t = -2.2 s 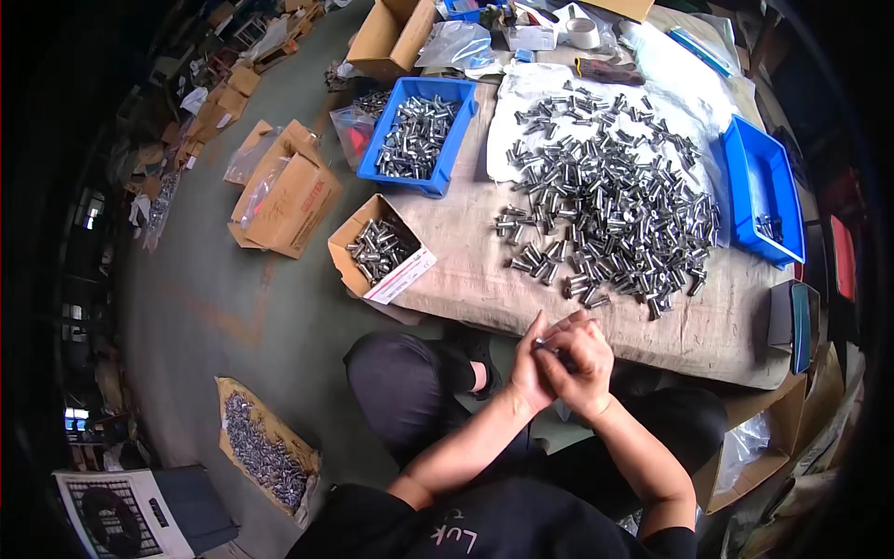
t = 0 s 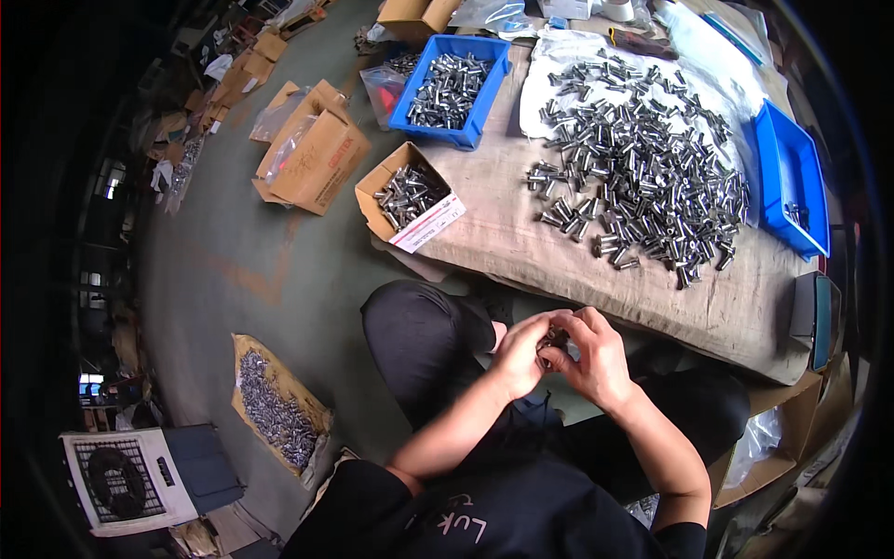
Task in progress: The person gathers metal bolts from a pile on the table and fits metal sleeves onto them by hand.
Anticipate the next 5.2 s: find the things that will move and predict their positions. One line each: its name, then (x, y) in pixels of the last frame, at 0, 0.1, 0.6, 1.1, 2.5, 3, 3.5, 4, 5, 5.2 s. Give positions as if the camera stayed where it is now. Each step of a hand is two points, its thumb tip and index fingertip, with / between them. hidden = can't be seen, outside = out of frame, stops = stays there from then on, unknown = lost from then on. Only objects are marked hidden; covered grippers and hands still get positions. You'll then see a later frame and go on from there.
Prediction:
handful of metal bolts: (553, 342) (562, 347) (530, 330) (528, 335) (529, 341) (514, 341) (516, 339) (520, 338) (535, 359) (519, 351)
left hand: (539, 309)/(564, 309) (548, 319)/(566, 315) (555, 338)/(554, 311) (555, 339)/(554, 312) (553, 345)/(556, 302) (547, 340)/(550, 304) (552, 336)/(553, 307) (553, 337)/(552, 317) (539, 326)/(561, 304) (521, 322)/(548, 311)
right hand: (552, 348)/(560, 316) (554, 352)/(562, 324) (579, 327)/(567, 311) (581, 335)/(571, 316) (599, 324)/(591, 320) (579, 330)/(570, 315) (576, 335)/(567, 315) (574, 340)/(569, 315) (558, 349)/(549, 339) (574, 337)/(566, 322)

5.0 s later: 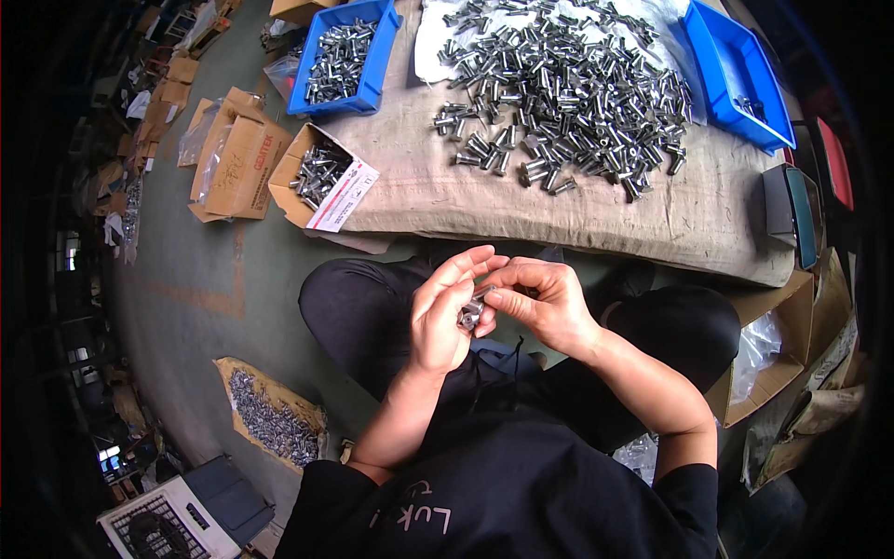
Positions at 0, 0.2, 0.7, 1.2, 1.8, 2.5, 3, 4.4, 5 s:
handful of metal bolts: (469, 313) (449, 309) (441, 299) (441, 300) (439, 293) (451, 278) (445, 277) (468, 295) (471, 297)
metal bolt: hidden (487, 276) (490, 272) (490, 273) (484, 269) (486, 263) (496, 250) (662, 184) hidden
left hand: (463, 277)/(485, 248) (444, 277)/(472, 258) (479, 287)/(473, 257) (477, 287)/(475, 258) (474, 277)/(471, 252) (473, 250)/(485, 236) (479, 264)/(472, 240) (470, 265)/(484, 254) (471, 270)/(487, 261)
right hand: (492, 297)/(481, 288) (506, 280)/(495, 265) (506, 282)/(494, 257) (505, 283)/(494, 257) (504, 274)/(488, 266) (495, 275)/(483, 271) (513, 258)/(511, 241) (670, 170)/(663, 190) (691, 116)/(684, 118)

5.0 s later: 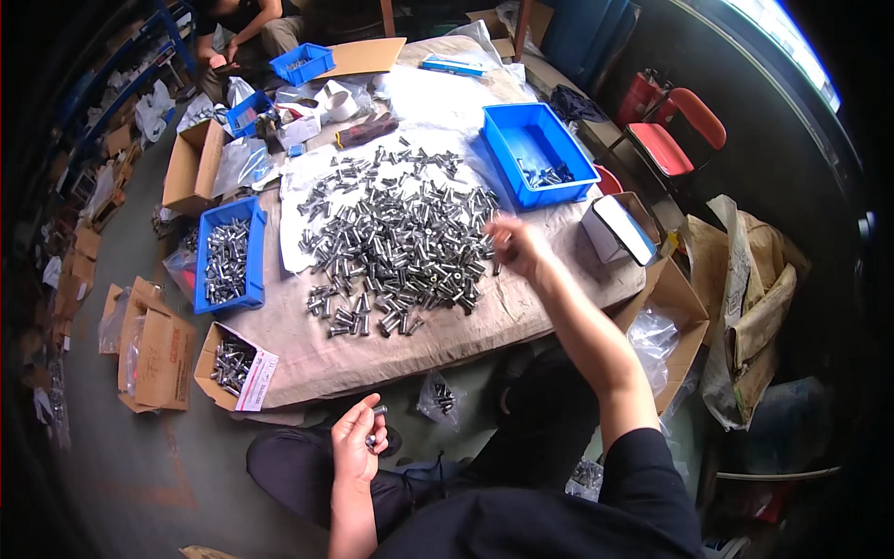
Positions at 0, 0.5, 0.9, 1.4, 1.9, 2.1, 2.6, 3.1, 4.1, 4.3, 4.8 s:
handful of metal bolts: (374, 426) (378, 403) (383, 400) (380, 401) (383, 402) (385, 401) (384, 405) (387, 416) (386, 401) (389, 403) (419, 403)
left hand: (366, 407)/(377, 396) (385, 406)/(372, 377) (391, 405)/(375, 376) (382, 410)/(372, 381) (384, 408)/(374, 386) (386, 405)/(374, 384) (385, 409)/(374, 392) (361, 391)/(361, 374) (375, 412)/(368, 394) (376, 415)/(371, 401) (354, 403)/(350, 378)
right hand: (494, 218)/(490, 222) (397, 384)/(390, 403) (403, 393)/(398, 396) (402, 400)/(393, 397) (403, 396)/(393, 387) (402, 395)/(392, 381) (405, 397)/(393, 383) (388, 427)/(384, 413) unknown

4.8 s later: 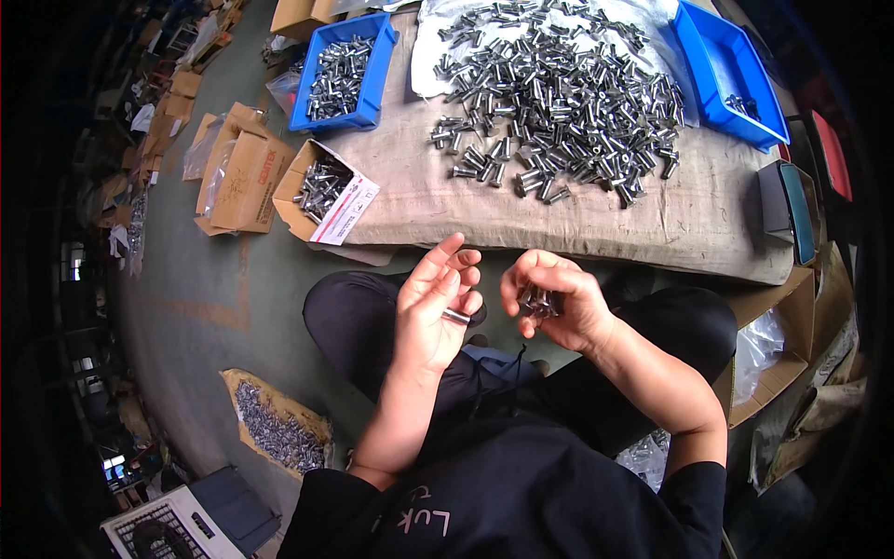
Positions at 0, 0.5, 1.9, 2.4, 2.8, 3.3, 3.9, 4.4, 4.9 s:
handful of metal bolts: (538, 300) (519, 297) (531, 287) (588, 292) (555, 297) (545, 291) hidden hidden hidden
left hand: (458, 274)/(462, 239) (457, 263)/(455, 226) (479, 290)/(474, 265) (510, 287)/(500, 271) (535, 292)/(530, 270) (525, 291)/(522, 270) (623, 161)/(599, 112) (599, 158)/(585, 124) (595, 145)/(586, 127)
right hand: (528, 260)/(521, 273) (488, 307)/(484, 295) (508, 290)/(503, 272) (582, 263)/(575, 267) (549, 283)/(544, 283) (542, 305)/(541, 302) (555, 322)/(553, 305) stops

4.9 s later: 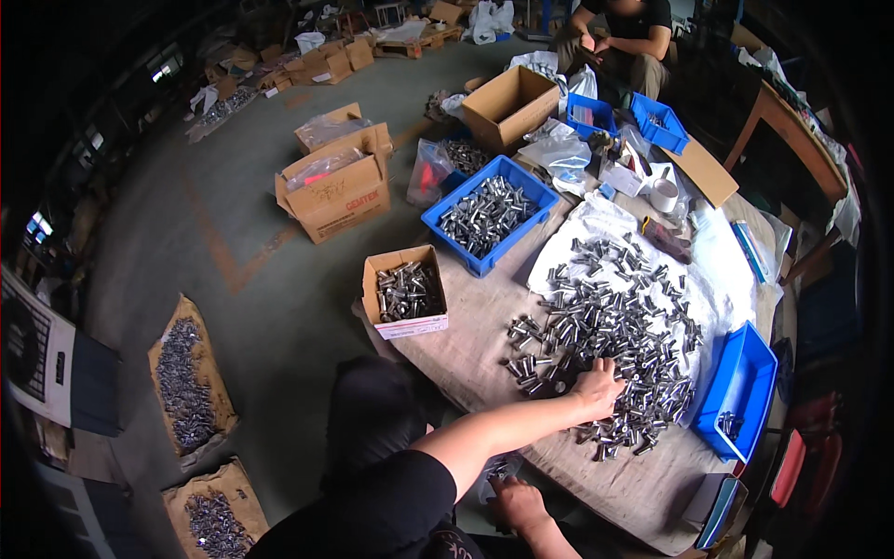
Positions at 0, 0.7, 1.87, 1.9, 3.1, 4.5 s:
handful of metal bolts: (606, 377) (599, 385) (604, 358) (603, 358) (487, 461) (466, 469)
left hand: (609, 402)/(613, 386) (602, 409)/(606, 389) (607, 333)/(618, 337) (607, 334)/(617, 338) (495, 431)/(511, 448) (487, 468)/(497, 458)
right hand: (492, 502)/(494, 483) (492, 502)/(493, 486) (493, 493)/(496, 484) (494, 494)/(495, 484) (517, 457)/(517, 444) (502, 483)/(511, 462)

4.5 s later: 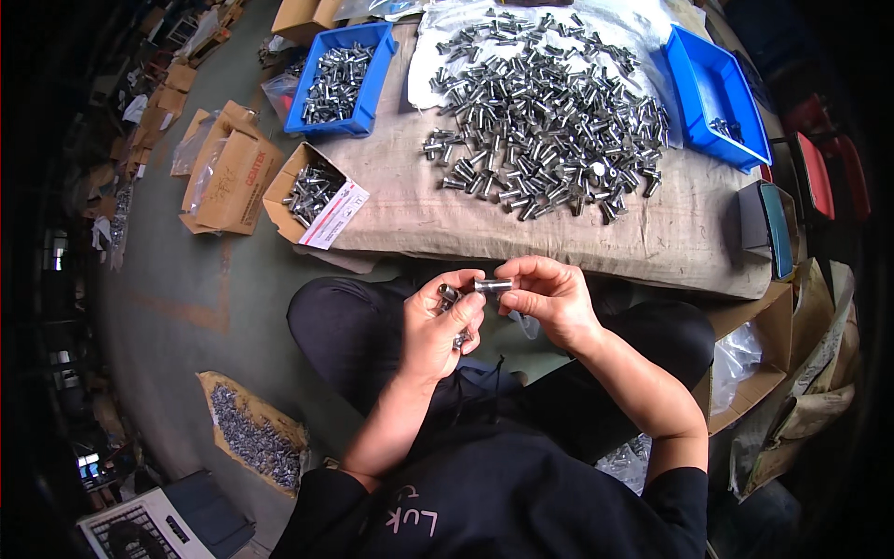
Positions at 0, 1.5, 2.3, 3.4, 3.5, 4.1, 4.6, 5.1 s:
handful of metal bolts: (454, 310) (465, 331) (453, 341) (422, 352) (420, 352) (397, 346) (395, 338) (395, 339)
left hand: (474, 294)/(481, 278) (488, 302)/(498, 273) (431, 277)/(475, 260) (416, 272)/(482, 264) (413, 271)/(479, 263) (387, 270)/(451, 255) stops
right hand: (506, 302)/(499, 273) (531, 264)/(533, 258) (493, 324)/(477, 310) (482, 323)/(456, 303) (480, 323)/(453, 303) (447, 316)/(428, 295) (444, 306)/(427, 288) (446, 307)/(427, 291)

